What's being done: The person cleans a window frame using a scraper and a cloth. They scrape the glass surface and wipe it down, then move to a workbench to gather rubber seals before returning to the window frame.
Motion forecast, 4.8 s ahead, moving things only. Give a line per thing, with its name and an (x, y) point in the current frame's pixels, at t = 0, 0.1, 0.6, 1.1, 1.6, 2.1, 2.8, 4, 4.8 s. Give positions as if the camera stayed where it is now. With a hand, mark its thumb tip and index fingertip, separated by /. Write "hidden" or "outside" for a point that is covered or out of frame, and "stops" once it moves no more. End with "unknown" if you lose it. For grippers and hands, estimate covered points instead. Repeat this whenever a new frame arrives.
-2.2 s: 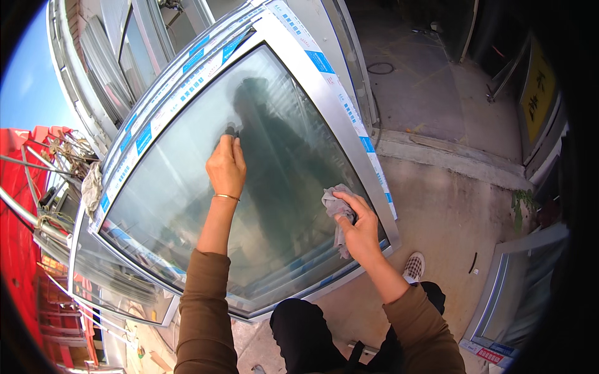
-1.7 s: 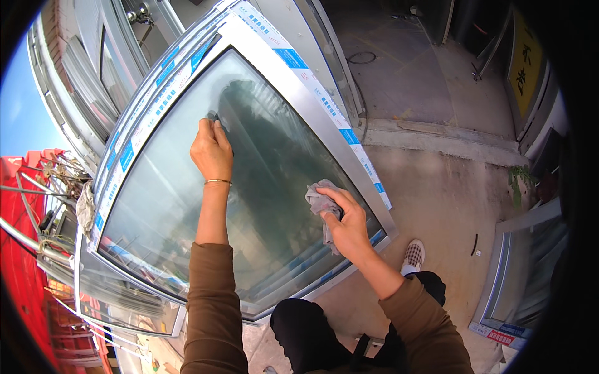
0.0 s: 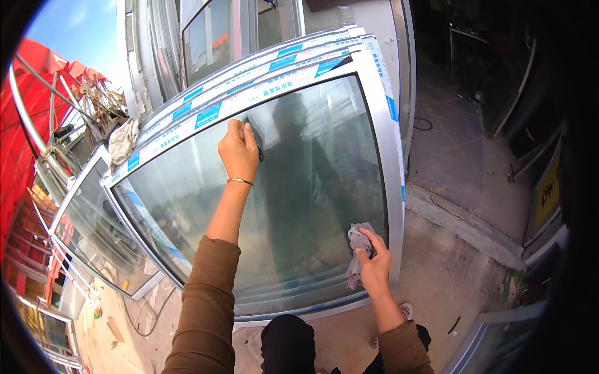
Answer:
metal scraper blade: (255, 142) (262, 139) (275, 134) (295, 101) (329, 170) (299, 253) (202, 246) (168, 266) (161, 266)
grey wiping cloth: (358, 247) (359, 247) (361, 247) (363, 246) (369, 242) (322, 224) (232, 161) (167, 172) (254, 173)
left hand: (248, 126)/(244, 133) (253, 124)/(249, 131) (268, 117)/(264, 121) (296, 104)/(292, 108) (325, 146)/(324, 155) (299, 231)/(300, 238) (189, 235)/(195, 239) (152, 261)/(159, 261) (149, 262)/(154, 264)
right hand: (360, 250)/(361, 231) (359, 251)/(361, 232) (361, 251)/(364, 231) (364, 250)/(366, 231) (370, 242)/(374, 222) (331, 236)/(322, 208) (213, 173)/(197, 159) (155, 194)/(141, 189) (251, 178)/(244, 159)

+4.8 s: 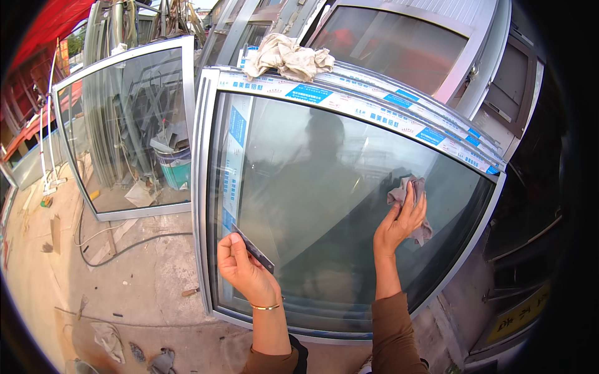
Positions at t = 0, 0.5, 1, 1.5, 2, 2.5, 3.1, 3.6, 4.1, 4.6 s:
metal scraper blade: (255, 251) (226, 279) (316, 252) (325, 244) (329, 253) (345, 256) (357, 258) (323, 250) (332, 253) (327, 257)
grey wiping cloth: (410, 204) (279, 138) (396, 197) (445, 254) (456, 236) (476, 214) (429, 267) (456, 224) (418, 184) (460, 220)
left hand: (231, 235)/(241, 241) (199, 265)/(215, 275) (300, 234)/(306, 239) (310, 227)/(314, 237) (317, 231)/(322, 240) (337, 235)/(341, 245) (358, 237)/(357, 248) (327, 231)/(326, 231) (329, 235)/(329, 248) (318, 240)/(321, 249)
right hand: (399, 205)/(410, 187) (245, 150)/(231, 131) (390, 204)/(384, 187) (442, 250)/(454, 245) (451, 231)/(464, 222) (469, 210)/(482, 198) (417, 272)/(436, 261) (445, 220)/(459, 209) (401, 183)/(405, 166) (451, 220)/(463, 206)

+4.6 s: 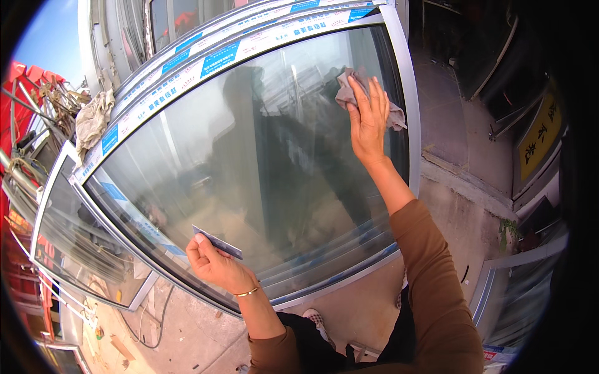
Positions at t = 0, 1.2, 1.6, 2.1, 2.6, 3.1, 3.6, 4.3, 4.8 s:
metal scraper blade: (219, 243) (309, 106) (320, 95) (262, 37) (229, 29) outside outside (183, 287) (163, 268)
grey wiping cloth: (363, 96) (400, 165) (397, 165) (401, 173) (406, 182) (516, 64) (478, 9) (475, 9) (466, 3)
aluminium-framed window with blue-white tape: (257, 159) (257, 159) (257, 159) (257, 159) (257, 159) (278, 175) (273, 187) (271, 204) (270, 204)
left hand: (197, 236)/(208, 240) (308, 114)/(305, 117) (320, 98)/(318, 102) (263, 46)/(260, 41) (226, 33)/(220, 38) (232, 5)/(221, 15) outside/(123, 366) (149, 278)/(152, 278) (129, 275)/(145, 279)
right hand: (353, 103)/(351, 79) (403, 169)/(403, 150) (401, 166)/(400, 148) (405, 166)/(402, 153) (419, 161)/(412, 156) (523, 62)/(518, 43) outside outside outside

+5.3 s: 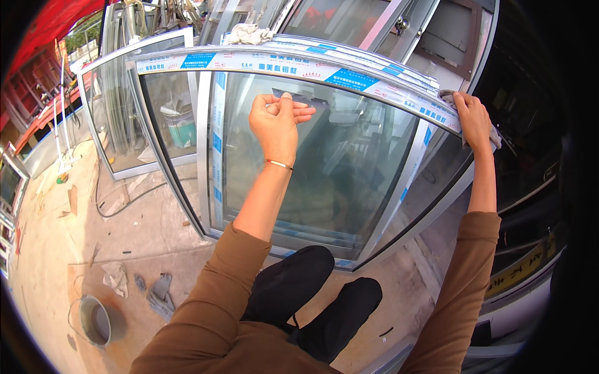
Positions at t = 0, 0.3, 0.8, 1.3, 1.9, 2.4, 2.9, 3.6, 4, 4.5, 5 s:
metal scraper blade: (299, 99) (306, 101) (308, 97) (282, 88) (271, 80) (219, 78) (224, 80) (204, 77) (240, 87) (285, 115) (291, 128)
grey wiping cloth: (456, 103) (452, 101) (453, 100) (454, 103) (454, 102) (458, 104) (459, 103) (458, 103) (457, 99) (469, 136) (466, 137)
aluminium-framed window with blue-white tape: (298, 168) (298, 167) (298, 166) (293, 165) (293, 161) (292, 155) (292, 155) (291, 155) (302, 159) (315, 159) (318, 159)
left hand: (287, 91)/(283, 97) (294, 92)/(290, 99) (296, 91)/(291, 97) (269, 85)/(265, 92) (258, 79)/(255, 86) (211, 75)/(215, 80) (209, 77)/(211, 84) (190, 72)/(192, 79) (226, 80)/(226, 86) (276, 103)/(275, 101) (290, 119)/(288, 112)

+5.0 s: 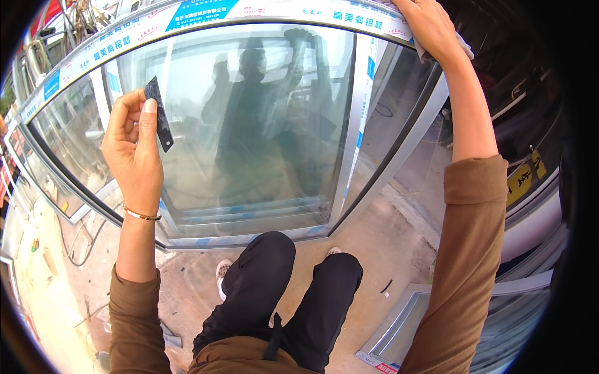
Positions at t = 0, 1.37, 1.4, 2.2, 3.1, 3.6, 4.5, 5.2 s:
metal scraper blade: (159, 114) (219, 51) (235, 50) hidden hidden outside (149, 0) (146, 6)
grey wiping cloth: (425, 50) (415, 20) (417, 21) (403, 18) outside outside (437, 102) (353, 79)
aluminium-framed window with blue-white tape: (239, 131) (242, 126) (248, 123) (276, 120) (278, 122) (277, 118) (248, 108) (251, 114)
left hand: (151, 104)/(149, 95) (210, 62)/(207, 56) (222, 61)/(222, 55) (372, 108)/(373, 111) (318, 120)/(325, 123) outside outside/(147, 5) outside/(149, 8)
right hand: outside outside/(386, 0) outside/(387, 0) outside/(377, 2) outside/(390, 6) outside/(391, 7) (446, 109)/(452, 101) (343, 89)/(352, 63)

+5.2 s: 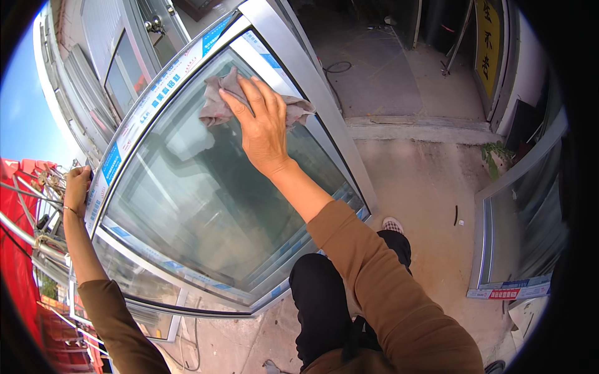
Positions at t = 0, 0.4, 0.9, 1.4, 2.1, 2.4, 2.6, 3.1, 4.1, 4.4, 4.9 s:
metal scraper blade: (90, 172) (91, 169) (89, 173) (53, 192) (71, 201) (72, 200) (74, 206) hidden hidden (78, 195) (90, 184)
grey wiping cloth: (243, 101) (340, 196) (306, 43) (326, 46) (331, 57) (335, 54) (340, 62) (249, 74) (272, 127) (289, 85) (335, 73)
aluminium-framed window with blue-white tape: (225, 178) (220, 181) (201, 199) (201, 188) (197, 194) (196, 199) (200, 189) (240, 172) (236, 173) (235, 174) (226, 179)
left hand: (89, 164)/(92, 171) (89, 160)/(92, 172) (85, 161)/(89, 174) (41, 189)/(47, 191) (64, 197)/(67, 203) (65, 196)/(67, 202) (65, 200)/(68, 206) (66, 207)/(64, 206) unknown
right hand: (246, 114)/(227, 93) (342, 188)/(350, 178) (309, 40)/(313, 32) (326, 35)/(327, 41) (331, 33)/(331, 38) (331, 32)/(329, 37) (335, 33)/(329, 42) (260, 70)/(253, 64) (279, 138)/(271, 142) (297, 79)/(288, 79) (318, 56)/(312, 49)

